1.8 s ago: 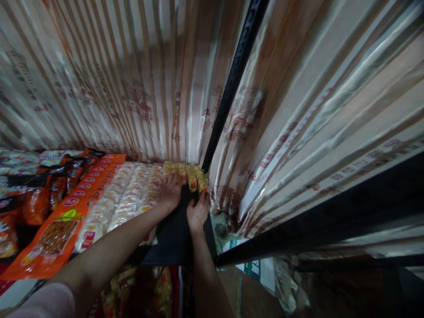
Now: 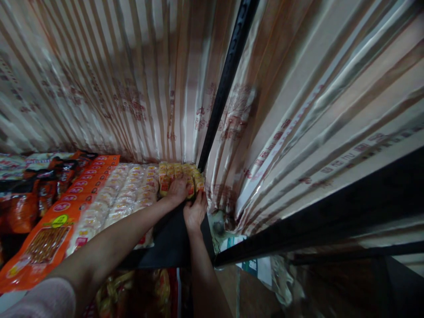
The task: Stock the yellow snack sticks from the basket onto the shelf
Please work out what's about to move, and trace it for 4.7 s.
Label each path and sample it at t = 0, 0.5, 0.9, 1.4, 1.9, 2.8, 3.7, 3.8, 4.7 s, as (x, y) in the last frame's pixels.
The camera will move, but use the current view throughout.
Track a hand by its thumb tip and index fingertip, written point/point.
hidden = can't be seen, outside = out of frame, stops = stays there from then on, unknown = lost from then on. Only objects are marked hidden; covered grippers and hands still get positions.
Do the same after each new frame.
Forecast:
left hand: (189, 184)/(190, 180) (190, 183)/(189, 178) (187, 187)/(184, 177) (188, 194)/(188, 197) (188, 194)/(187, 196) (185, 212)/(189, 212) outside/(138, 315) unknown
right hand: (192, 203)/(200, 190) (191, 203)/(200, 191) (191, 203)/(200, 191) (192, 202)/(199, 191) (192, 202)/(200, 191) (193, 214)/(198, 202) (165, 203)/(171, 194) (162, 194)/(171, 187) (164, 193)/(172, 186)

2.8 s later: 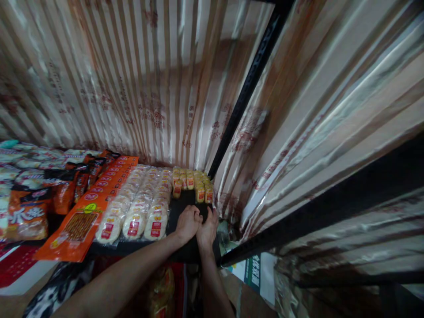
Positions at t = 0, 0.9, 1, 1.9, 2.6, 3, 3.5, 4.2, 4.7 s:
yellow snack stick packet: hidden hidden hidden hidden (188, 199) (188, 190) (190, 184) stops
left hand: (196, 214)/(200, 214) (148, 303)/(151, 299) unknown
right hand: (203, 216)/(208, 206) (179, 203)/(183, 196) (176, 196)/(183, 190) (177, 195)/(184, 190) (188, 207)/(191, 198) (192, 205)/(200, 197) (198, 206)/(209, 197) stops

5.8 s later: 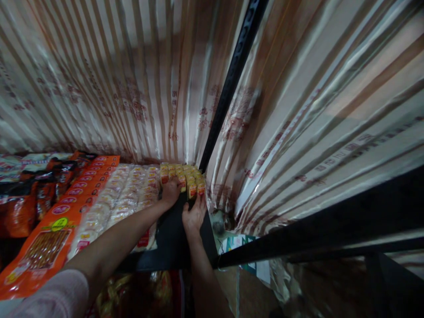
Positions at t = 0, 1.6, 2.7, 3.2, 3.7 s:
left hand: (180, 185)/(180, 185) (110, 290)/(114, 284) (133, 283)/(131, 285) outside outside/(123, 310)
right hand: (189, 204)/(198, 193) (145, 284)/(144, 280) unknown

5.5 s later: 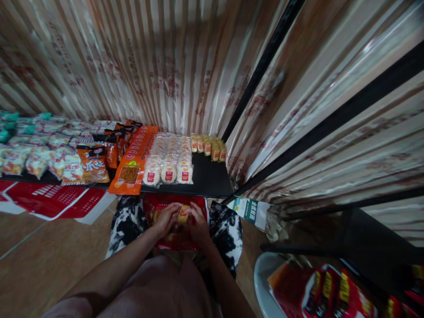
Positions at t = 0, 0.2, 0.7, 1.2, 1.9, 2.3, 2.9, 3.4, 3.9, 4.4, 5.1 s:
yellow snack stick packet: (184, 214) (185, 215) (185, 213) (194, 203) (201, 187) (209, 172) (206, 154) (204, 148) stops
left hand: (182, 207)/(181, 207) (186, 206)/(182, 207) (185, 205)/(180, 202) (194, 198)/(189, 195) (197, 188)/(198, 183) (204, 173)/(204, 169) (203, 153)/(203, 151) (200, 149)/(200, 147) (200, 145)/(199, 145) (200, 144)/(199, 143) (201, 148)/(201, 149)
right hand: (189, 216)/(184, 214) (190, 216)/(185, 215) (190, 218)/(185, 214) (196, 210)/(198, 202) (201, 194)/(201, 189) (210, 178)/(209, 174) (211, 161)/(210, 158) (203, 160)/(203, 152) (200, 161)/(200, 153) stops

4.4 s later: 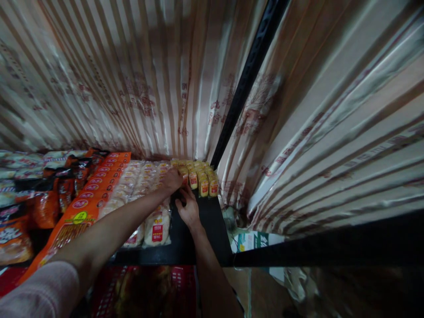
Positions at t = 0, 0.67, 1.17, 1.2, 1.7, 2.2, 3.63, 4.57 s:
left hand: (179, 175)/(179, 173) (181, 181)/(181, 181) (184, 183)/(184, 185) (184, 183)/(184, 185) (182, 183)/(182, 186) (186, 190)/(187, 191) (136, 317)/(146, 302) unknown
right hand: (178, 201)/(177, 190) (180, 199)/(179, 190) (181, 200)/(179, 190) (181, 200)/(179, 189) (182, 199)/(179, 191) (187, 199)/(182, 192) unknown

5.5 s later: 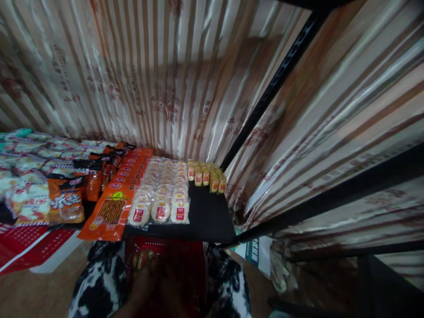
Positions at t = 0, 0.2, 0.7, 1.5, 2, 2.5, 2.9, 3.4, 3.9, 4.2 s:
yellow snack stick packet: hidden hidden (164, 269) (180, 265) (193, 256) (198, 252) (202, 238) (207, 206) (209, 194) (210, 190)
left hand: (153, 267)/(156, 260) (156, 264)/(155, 258) (162, 257)/(164, 260) (177, 264)/(175, 263) (189, 268)/(187, 253) (190, 258)/(197, 246) (196, 234)/(206, 231) (203, 201)/(205, 198) (205, 194)/(205, 189) (208, 196)/(205, 191)

